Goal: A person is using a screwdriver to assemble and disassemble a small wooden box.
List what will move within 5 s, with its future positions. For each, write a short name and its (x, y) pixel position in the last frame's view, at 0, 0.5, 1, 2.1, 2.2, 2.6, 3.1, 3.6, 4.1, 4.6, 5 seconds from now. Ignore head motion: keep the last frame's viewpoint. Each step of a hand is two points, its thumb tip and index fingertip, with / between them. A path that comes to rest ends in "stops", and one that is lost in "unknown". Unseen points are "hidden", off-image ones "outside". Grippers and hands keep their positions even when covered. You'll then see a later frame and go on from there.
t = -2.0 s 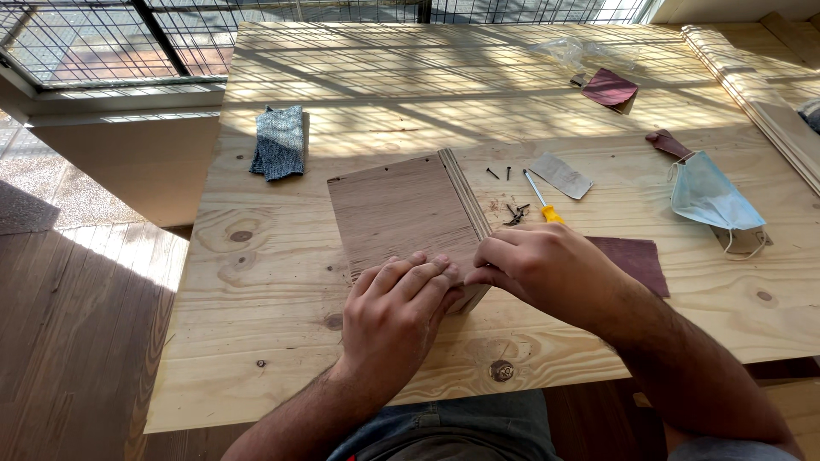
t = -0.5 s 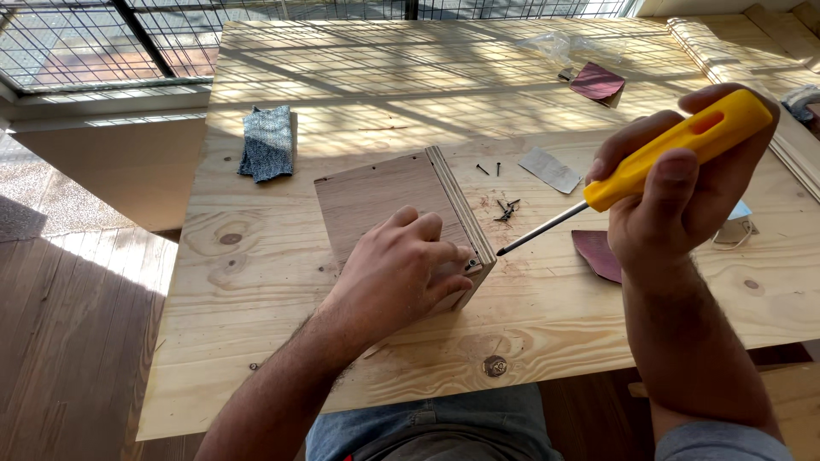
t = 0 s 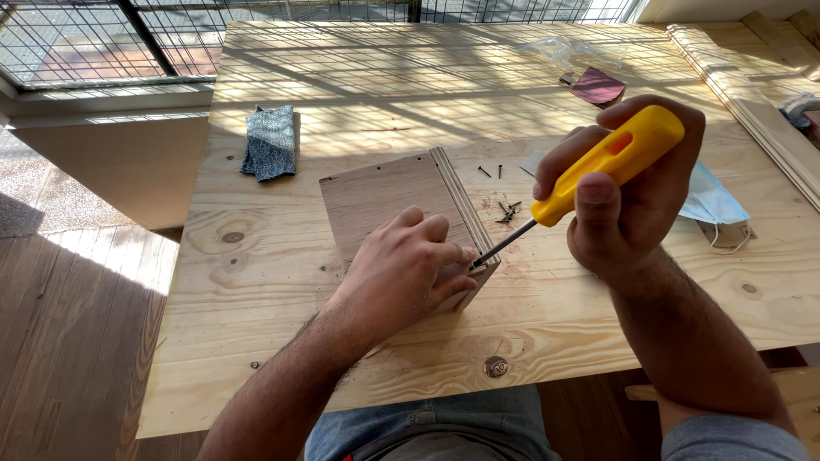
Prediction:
yellow-handled screwdriver: (583, 182) (563, 191) (553, 184) (518, 182) (512, 185) (522, 185) (502, 170) (522, 172) (515, 177) (536, 179) (523, 184)
left hand: (475, 286)/(472, 261) (475, 265)/(468, 260) (481, 270)/(472, 266) (477, 268)/(463, 267) (476, 267)/(460, 267) (482, 266)/(457, 270) (478, 266)/(451, 271) (478, 269)/(468, 266) stops
right hand: (597, 172)/(611, 127) (536, 189)/(601, 122) (526, 175)/(587, 108) (541, 178)/(526, 93) (526, 169)/(513, 101) (536, 160)/(507, 98) (504, 171)/(482, 81) (528, 168)/(505, 90) (486, 177)/(498, 76) (552, 159)/(541, 75) (536, 162)/(494, 101)

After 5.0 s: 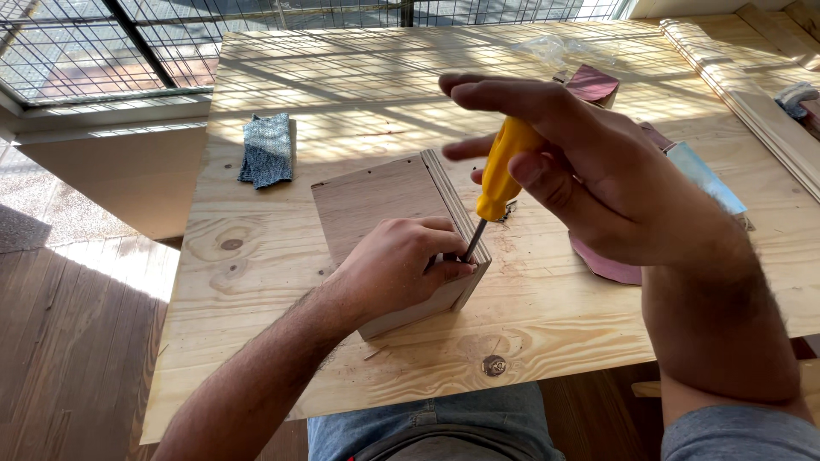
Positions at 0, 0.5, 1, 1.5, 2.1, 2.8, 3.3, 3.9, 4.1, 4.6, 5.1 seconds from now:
yellow-handled screwdriver: (500, 182) (505, 182) (501, 185) (499, 176) (502, 178) (497, 179) (468, 145) (476, 144) (468, 147) (472, 144) (465, 147)
small wooden box: (401, 237) (401, 238) (401, 240) (400, 239) (401, 239) (404, 234) (403, 209) stops
small black screw: hidden hidden hidden hidden hidden (462, 258) (451, 227) hidden hidden hidden hidden
left hand: (473, 267)/(458, 265) (473, 267)/(460, 265) (475, 268)/(456, 267) (477, 271)/(457, 264) (475, 264)/(457, 264) (413, 291)/(398, 257) (450, 248)/(445, 215) (457, 225)/(446, 220) (457, 228)/(446, 221) (457, 221)/(447, 218) (461, 224)/(457, 218)
right hand: (513, 160)/(471, 103) (473, 151)/(473, 107) (502, 179)/(462, 97) (464, 143)/(473, 81) (462, 147)/(471, 103) (468, 160)/(484, 112) (467, 120)/(438, 58) (463, 89)/(474, 72) (456, 108)/(454, 74) (458, 98)/(460, 61) (457, 121)/(442, 61)

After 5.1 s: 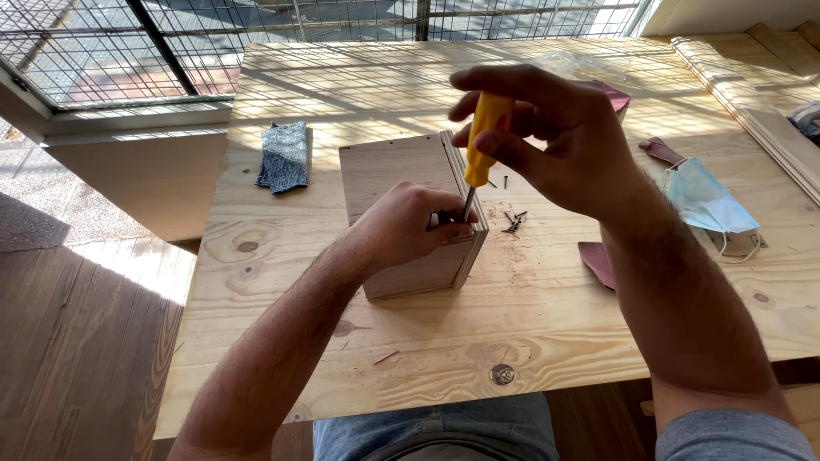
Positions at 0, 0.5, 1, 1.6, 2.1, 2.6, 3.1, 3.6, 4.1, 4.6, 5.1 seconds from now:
yellow-handled screwdriver: (480, 156) (487, 154) (485, 151) (484, 153) (480, 150) (506, 167) (484, 144) (491, 145) (609, 140) (552, 194) hidden
left hand: (473, 232)/(469, 226) (471, 227)/(464, 229) (472, 227)/(463, 228) (471, 228)/(468, 230) (466, 227)/(467, 230) (467, 231)/(472, 230) (467, 228)/(459, 228) (467, 229)/(457, 229) (458, 241)/(468, 229) (466, 243)/(466, 228) (425, 226)/(430, 217)
right hand: (474, 132)/(462, 76) (492, 155)/(472, 96) (478, 135)/(477, 87) (486, 97)/(502, 130) (492, 129)/(506, 139) (505, 159)/(522, 164) (455, 75)/(479, 120) (478, 64)/(488, 116) (679, 66)/(639, 96) (553, 193)/(569, 196) (509, 180)/(510, 173)

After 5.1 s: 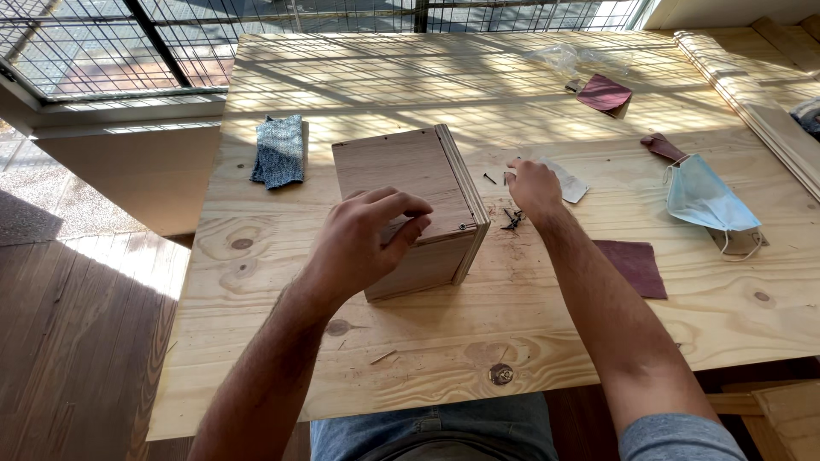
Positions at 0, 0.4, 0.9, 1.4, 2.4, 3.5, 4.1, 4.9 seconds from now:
yellow-handled screwdriver: hidden hidden hidden (534, 198) (534, 198) (570, 131) (497, 127) (471, 126)
small black screw: (505, 179) (501, 179) (462, 153) (379, 229) (404, 217) hidden (416, 228) (413, 231)
left hand: (425, 224)/(431, 215) (379, 256)/(360, 209) (383, 253)/(358, 217) (382, 255)/(355, 215) (418, 231)/(422, 219) (425, 236)/(429, 230) stops
right hand: (510, 176)/(511, 169) (503, 184)/(506, 179) (494, 159)/(490, 150) (424, 231)/(423, 225) (422, 233)/(432, 228) (565, 140)/(591, 131) (508, 110)/(506, 80) (471, 108)/(481, 73)

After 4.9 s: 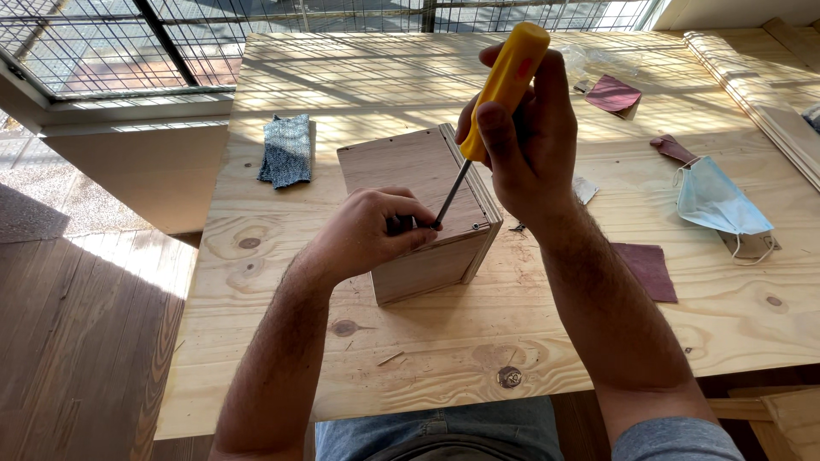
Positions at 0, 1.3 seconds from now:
yellow-handled screwdriver: (487, 123) (424, 136)
right hand: (487, 105)/(497, 70) (421, 101)/(402, 15)

